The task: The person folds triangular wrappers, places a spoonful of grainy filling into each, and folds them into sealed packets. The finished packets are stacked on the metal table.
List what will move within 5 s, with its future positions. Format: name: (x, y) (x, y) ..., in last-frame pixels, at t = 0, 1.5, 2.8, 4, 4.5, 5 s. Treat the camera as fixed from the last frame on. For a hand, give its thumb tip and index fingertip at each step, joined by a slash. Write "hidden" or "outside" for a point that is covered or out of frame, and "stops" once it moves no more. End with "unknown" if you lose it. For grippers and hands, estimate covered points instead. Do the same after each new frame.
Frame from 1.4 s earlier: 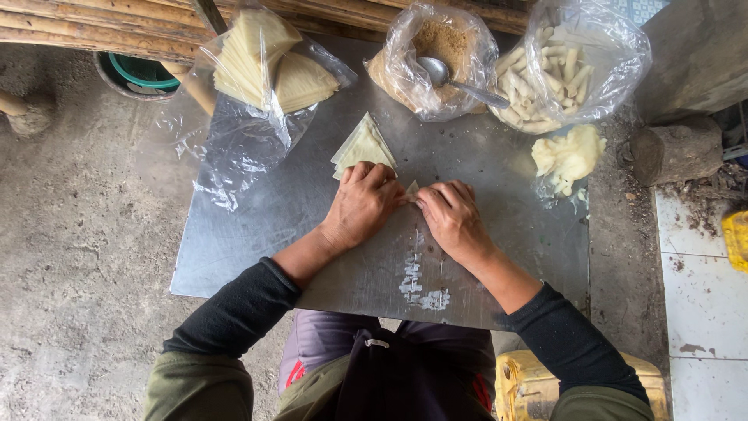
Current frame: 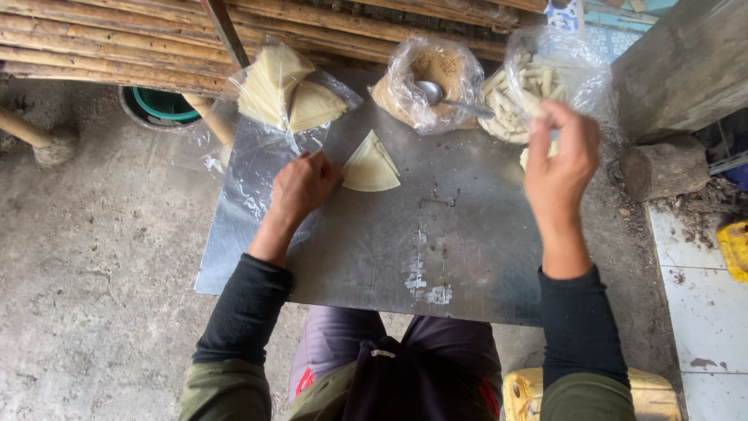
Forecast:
metal spoon: (450, 102) (450, 102) (447, 102) (452, 197) (443, 211) (451, 193)
pale triangular wrapper: (370, 165) (437, 163) (406, 203) stops
left hand: (340, 168)/(323, 172) (367, 174)/(366, 168) (388, 203)/(384, 197) (383, 198)/(378, 192) stops
right hand: (538, 117)/(543, 108) (432, 180)/(435, 174) (455, 112)/(455, 104) (488, 201)/(479, 198) (467, 228)/(462, 221) (483, 217)/(477, 208)

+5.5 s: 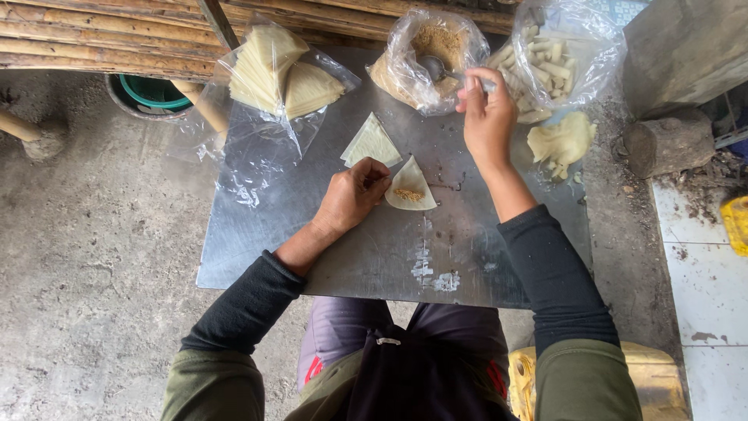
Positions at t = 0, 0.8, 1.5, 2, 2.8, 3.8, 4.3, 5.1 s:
left hand: (388, 182)/(385, 176) (396, 193)/(393, 183) (397, 200)/(397, 190) (402, 205)/(401, 196) (406, 220)/(406, 201) (405, 206)/(401, 195) (401, 217)/(400, 204) (402, 207)/(398, 196)
right hand: (470, 79)/(469, 70) (435, 211)/(430, 203) (419, 198)/(417, 187) (417, 209)/(420, 198) (413, 215)/(411, 203) (418, 208)/(418, 200) (409, 215)/(414, 208) (411, 212)/(414, 199)

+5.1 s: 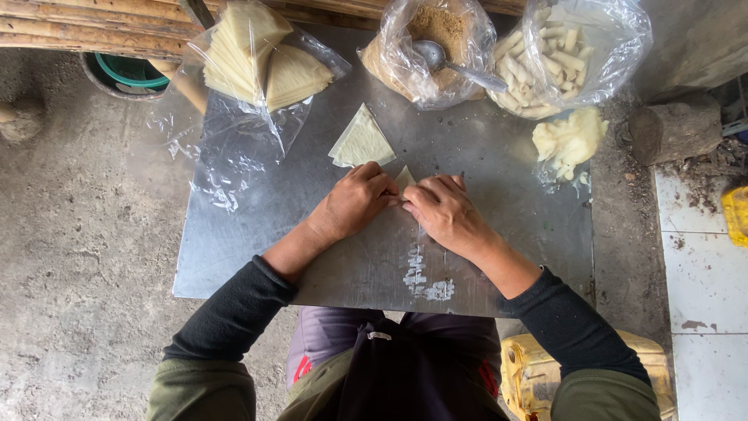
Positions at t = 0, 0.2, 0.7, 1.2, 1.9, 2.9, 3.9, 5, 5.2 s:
pale triangular wrapper: (402, 191) (401, 188) (401, 186) (401, 180) (396, 174) hidden hidden hidden hidden
pale triangular wrapper: (361, 139) (361, 139) (361, 139) (361, 139) (361, 139) (361, 139) (362, 126) (401, 126) (425, 132)
left hand: (396, 202)/(392, 191) (392, 195)/(388, 188) (394, 195)/(389, 183) (392, 185)/(390, 176) (383, 171)/(385, 161) (349, 156)/(328, 149) (347, 139)/(341, 140) (340, 143)/(340, 139) (341, 143)/(342, 136)
right hand: (406, 208)/(408, 194) (405, 198)/(410, 191) (407, 194)/(410, 187) (407, 188)/(410, 180) (396, 200)/(408, 161) (536, 95)/(539, 90) (368, 143)/(371, 141) (420, 121)/(419, 122) (454, 124)/(455, 122)

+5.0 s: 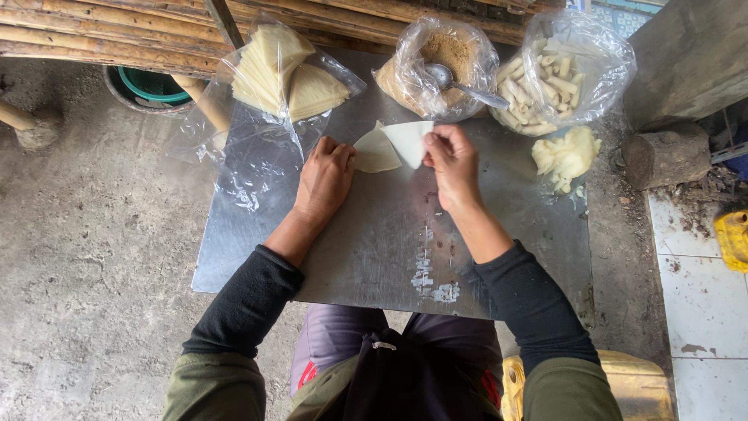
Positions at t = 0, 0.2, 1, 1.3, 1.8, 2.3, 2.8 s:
pale triangular wrapper: (409, 140) (432, 146) (408, 193) (411, 202) stops
left hand: (351, 156)/(351, 152) (351, 156)/(353, 150) (391, 184)/(387, 182) (393, 204)/(389, 184) (389, 201)/(388, 188) stops
right hand: (426, 138)/(425, 138) (458, 141)/(459, 140) (397, 221)/(397, 210) (440, 181)/(450, 174) (464, 99)/(464, 88) (496, 90)/(488, 86) (501, 91)/(494, 87)

